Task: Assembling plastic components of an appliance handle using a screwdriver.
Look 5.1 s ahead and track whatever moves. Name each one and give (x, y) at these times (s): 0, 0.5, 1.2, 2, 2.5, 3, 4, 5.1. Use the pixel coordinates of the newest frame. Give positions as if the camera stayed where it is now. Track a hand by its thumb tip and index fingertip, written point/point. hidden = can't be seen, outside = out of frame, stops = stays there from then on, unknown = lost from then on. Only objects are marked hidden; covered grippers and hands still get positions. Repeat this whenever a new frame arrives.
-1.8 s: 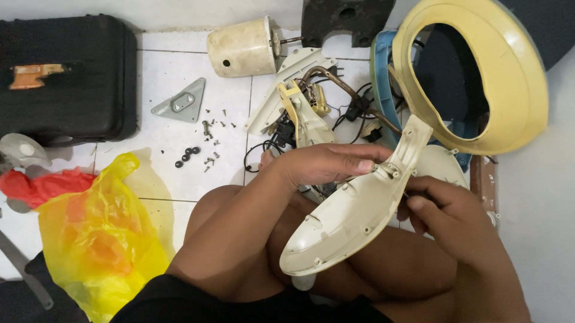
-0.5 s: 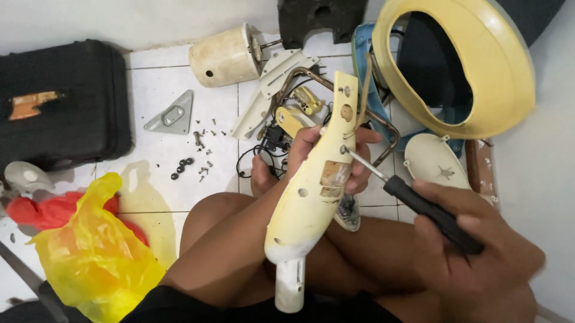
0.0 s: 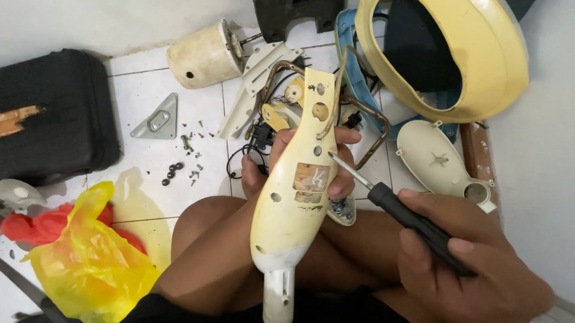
cream plastic handle housing shell: (296, 190) (299, 190) (300, 187) (305, 189) (310, 193) (314, 186) (327, 186) (329, 188)
black-handled screwdriver: (402, 213) (384, 203) (371, 171) (370, 165) (371, 173) (368, 172) (378, 170) (381, 172)
left hand: (247, 160)/(305, 135) (280, 140)/(328, 132) (291, 121)/(348, 123) (299, 124)/(341, 119) (286, 125)/(346, 134) (304, 115)/(351, 127) (248, 125)/(238, 116) (267, 109)/(260, 101)
right hand: (402, 239)/(462, 236) (384, 220)/(429, 219) (377, 192)/(388, 169) (377, 181)/(385, 161) (375, 188)/(369, 165) (369, 184)/(362, 169) (381, 183)/(374, 172) (382, 182)/(376, 172)

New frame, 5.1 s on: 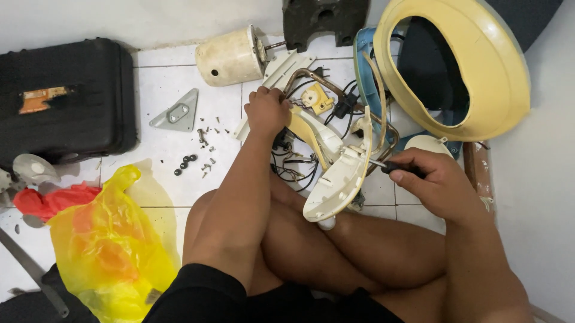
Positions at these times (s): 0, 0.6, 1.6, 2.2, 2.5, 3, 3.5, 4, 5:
black-handled screwdriver: (395, 168) (397, 166) (389, 173) (400, 173) (402, 169) (394, 156) (392, 158) (392, 164) (395, 173)
small yellow plastic joint block: (316, 99) (316, 99) (316, 99) (330, 101) (325, 99) (315, 99) (338, 117) (335, 117) (338, 125)
left hand: (286, 103)/(279, 95) (336, 100)/(348, 102) (332, 84)/(378, 131) (325, 108)/(317, 87) (318, 114)/(315, 89) (298, 124)/(329, 78) (353, 162)/(355, 77) (353, 169)/(355, 78) (351, 172)/(357, 85)
right hand: (396, 178)/(391, 167) (399, 177)/(393, 167) (392, 182)/(385, 172) (400, 180)/(393, 171) (402, 176)/(395, 168) (400, 164)/(395, 159) (392, 164)/(387, 159) (387, 166)/(386, 158) (383, 180)/(389, 170)

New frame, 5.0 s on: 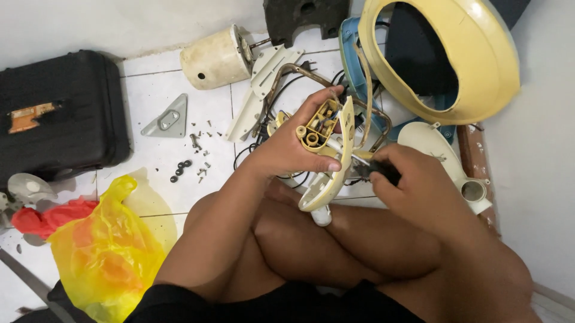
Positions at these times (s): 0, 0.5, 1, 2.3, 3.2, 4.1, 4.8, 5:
black-handled screwdriver: (381, 168) (380, 169) (372, 166) (378, 171) (385, 172) (378, 175) (382, 178) (380, 181)
small yellow plastic joint block: (321, 125) (321, 127) (316, 128) (319, 133) (332, 125) (326, 128) (330, 133) (326, 134)
left hand: (337, 170)/(336, 84) (338, 170)/(338, 90) (330, 171)/(333, 96) (338, 182)/(337, 102) (341, 151)/(324, 110) (352, 176)/(324, 132) (355, 176)/(324, 137) (349, 173)/(325, 139)
right hand: (371, 175)/(375, 165) (370, 172)/(381, 168) (373, 166)/(370, 169) (368, 180)/(381, 166) (382, 173)/(376, 170) (375, 175)/(370, 170) (382, 184)/(367, 170) (378, 185)/(363, 170)

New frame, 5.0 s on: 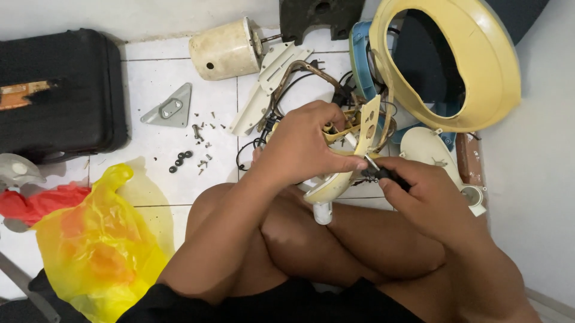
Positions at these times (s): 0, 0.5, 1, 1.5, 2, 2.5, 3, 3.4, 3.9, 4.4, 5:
cream plastic handle housing shell: (343, 176) (337, 180) (334, 179) (335, 179) (338, 180) (339, 180) (342, 183) (340, 184) (356, 159) (361, 176) (361, 175)
black-handled screwdriver: (388, 176) (383, 179) (382, 178) (386, 187) (385, 183) (387, 180) (388, 185) (389, 182) (383, 183) (410, 187) (412, 188)
small yellow plastic joint block: (342, 126) (340, 124) (343, 121) (343, 122) (343, 125) (340, 129) (347, 132) (345, 129) (347, 127) (320, 117) (332, 107)
left hand: (362, 166)/(337, 131) (363, 163)/(339, 126) (361, 159)/(340, 127) (359, 162)/(340, 131) (363, 164)/(340, 129) (362, 162)/(339, 128) (366, 170)/(343, 133) (365, 167)/(342, 134) (364, 168)/(344, 136) (333, 119)/(314, 121) (340, 113)/(329, 102)
right hand: (386, 179)/(371, 165) (376, 180)/(368, 162) (388, 169)/(368, 164) (382, 182)/(372, 184) (390, 199)/(381, 166) (398, 190)/(384, 184) (381, 187)/(391, 191) (385, 188)/(395, 192) (373, 186)/(382, 186) (395, 189)/(411, 179) (400, 191)/(412, 176)

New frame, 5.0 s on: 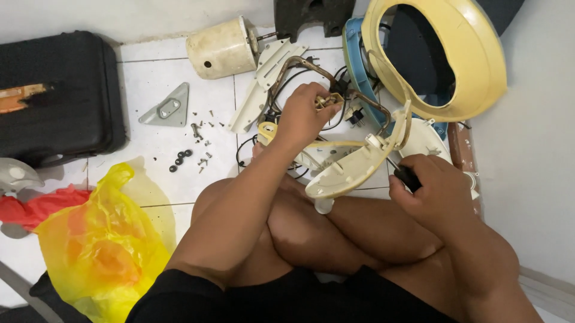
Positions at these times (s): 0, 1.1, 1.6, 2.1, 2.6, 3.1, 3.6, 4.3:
cream plastic handle housing shell: (358, 167) (344, 158) (344, 158) (340, 168) (339, 166) (336, 167) stops
black-handled screwdriver: (406, 177) (384, 160) (387, 161) (385, 162) (386, 161) (378, 160) (375, 160) (387, 166)
small yellow plastic joint block: (327, 102) (338, 110) (337, 114) (342, 114) (340, 112) (338, 113) (344, 120) hidden
yellow and white plastic arm with round end: (319, 149) (319, 149) (319, 149) (319, 149) (319, 149) (319, 149) (266, 135) (268, 134)
left hand: (335, 108)/(324, 99) (329, 105)/(332, 99) (339, 128)/(345, 101) (362, 149)/(348, 110) (366, 149)/(346, 93) (357, 151)/(342, 95) (360, 152)/(349, 108) (354, 155)/(353, 110)
right hand: (395, 180)/(405, 165) (378, 160)/(382, 148) (380, 161)/(387, 150) (379, 162)/(387, 150) (378, 163)/(385, 152) (372, 164)/(384, 150) (366, 165)/(381, 149) (397, 182)/(385, 157)

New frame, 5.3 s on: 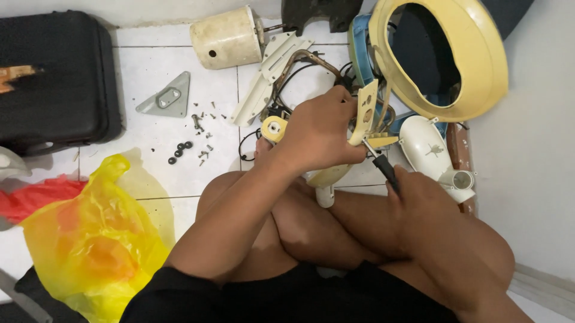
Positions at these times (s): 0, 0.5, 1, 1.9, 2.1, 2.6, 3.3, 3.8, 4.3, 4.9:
cream plastic handle housing shell: (341, 169) (350, 148) (356, 147) (354, 146) (354, 149) (355, 145) (357, 147) stops
black-handled screwdriver: (384, 167) (386, 164) (387, 168) (391, 161) (389, 161) (383, 155) (389, 167) (392, 169) (395, 173) (398, 173)
yellow and white plastic arm with round end: (276, 129) (274, 130) (275, 129) (276, 131) (273, 132) (270, 131) (271, 135) (273, 157) stops
left hand: (368, 144)/(347, 124) (366, 147)/(346, 126) (364, 150)/(363, 113) (370, 148)/(350, 121) (370, 151)/(351, 122) (372, 147)/(350, 121) (373, 150)/(354, 119) (375, 151)/(357, 118) (377, 152)/(360, 117) (367, 153)/(363, 118)
right hand: (390, 185)/(394, 171) (388, 173)/(394, 165) (386, 176)/(390, 154) (383, 160)/(382, 151) (383, 160)/(380, 153) (376, 159)/(391, 153) (408, 177)/(389, 178) (398, 159)/(388, 177) (392, 157)/(383, 173) (416, 172)/(390, 157)

